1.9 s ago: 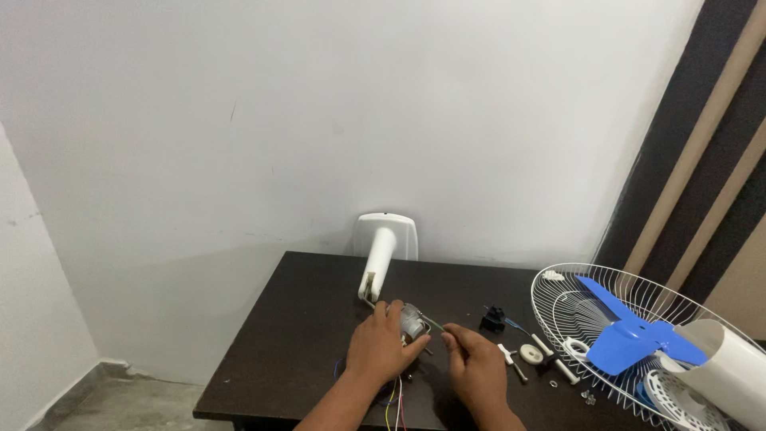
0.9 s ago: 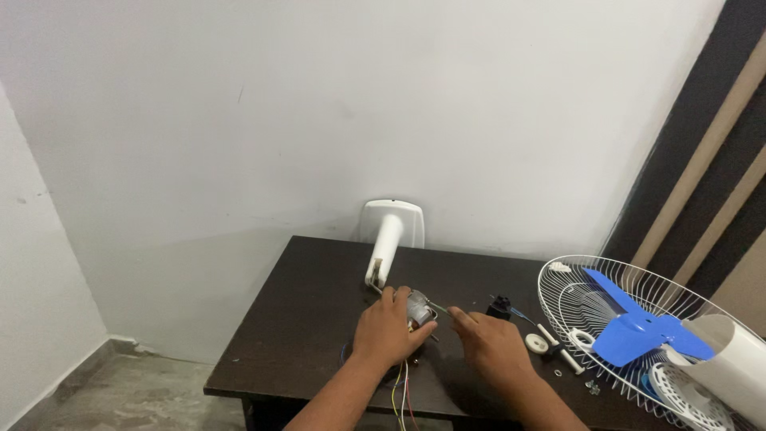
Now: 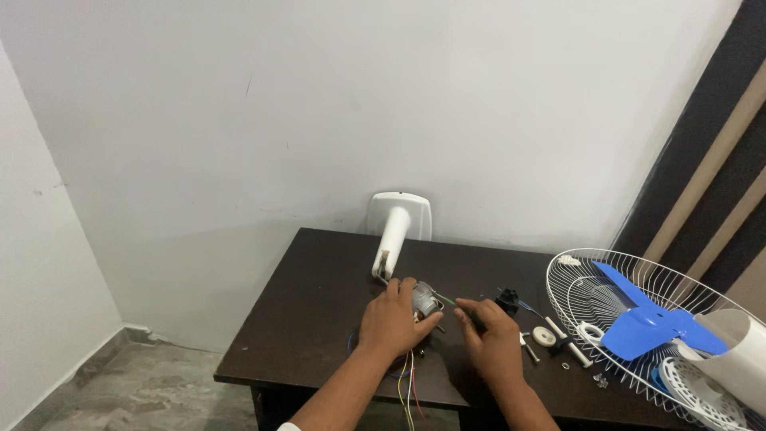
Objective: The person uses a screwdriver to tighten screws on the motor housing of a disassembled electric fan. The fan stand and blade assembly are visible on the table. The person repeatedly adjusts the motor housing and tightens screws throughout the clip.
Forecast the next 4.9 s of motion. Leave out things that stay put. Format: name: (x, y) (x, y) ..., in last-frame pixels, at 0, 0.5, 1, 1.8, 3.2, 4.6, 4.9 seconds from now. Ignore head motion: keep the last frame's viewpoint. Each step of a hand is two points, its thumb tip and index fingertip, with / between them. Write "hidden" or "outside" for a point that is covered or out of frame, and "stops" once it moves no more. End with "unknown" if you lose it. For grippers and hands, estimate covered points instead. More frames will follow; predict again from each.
green-handled screwdriver: (458, 306) (462, 311) (455, 310) (460, 313) (474, 320) (467, 316) (468, 316)
left hand: (438, 318)/(410, 283) (439, 317)/(410, 284) (439, 318)/(412, 284) (441, 317)/(413, 283) (440, 317)/(434, 282) (436, 319)/(435, 295) (437, 316)/(434, 294)
right hand: (457, 312)/(460, 301) (464, 305)/(454, 319) (457, 314)/(458, 307) (463, 307)/(461, 320) (474, 314)/(468, 315) stops

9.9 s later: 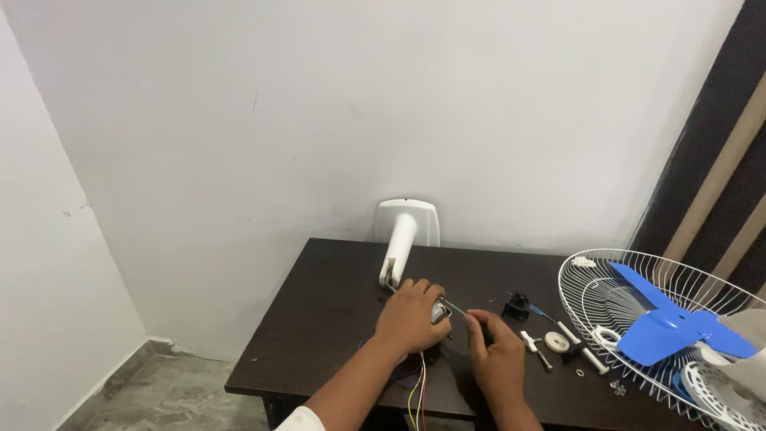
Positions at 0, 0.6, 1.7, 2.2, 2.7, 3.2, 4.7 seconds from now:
right hand: (469, 318)/(471, 313) (473, 315)/(476, 312) (486, 314)/(470, 325) (470, 322)/(471, 316) (470, 313)/(474, 324) (464, 321)/(471, 313) (462, 334)/(456, 315)

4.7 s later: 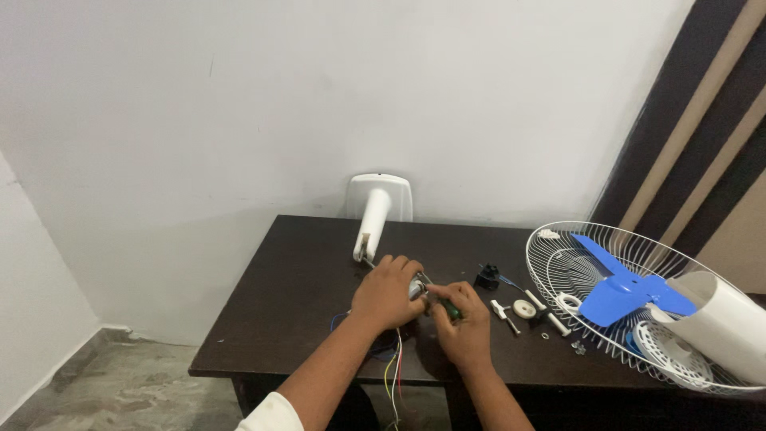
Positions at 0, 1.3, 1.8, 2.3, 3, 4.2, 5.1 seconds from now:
right hand: (436, 306)/(430, 288) (462, 287)/(450, 292) (458, 288)/(448, 292) (455, 287)/(449, 290) (439, 298)/(446, 293) (449, 286)/(444, 297) (447, 286)/(446, 294)

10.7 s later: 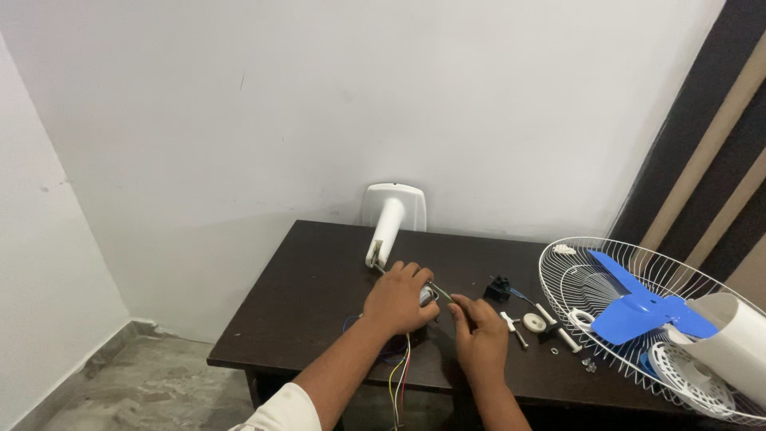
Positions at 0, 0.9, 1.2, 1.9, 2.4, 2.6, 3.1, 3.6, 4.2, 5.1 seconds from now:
right hand: (449, 305)/(453, 295) (447, 308)/(454, 302) (454, 295)/(456, 297) (446, 308)/(451, 299) (450, 303)/(451, 299) (445, 313)/(450, 301) (466, 299)/(449, 304) (461, 300)/(459, 298) (466, 289)/(465, 307) (459, 294)/(461, 295)

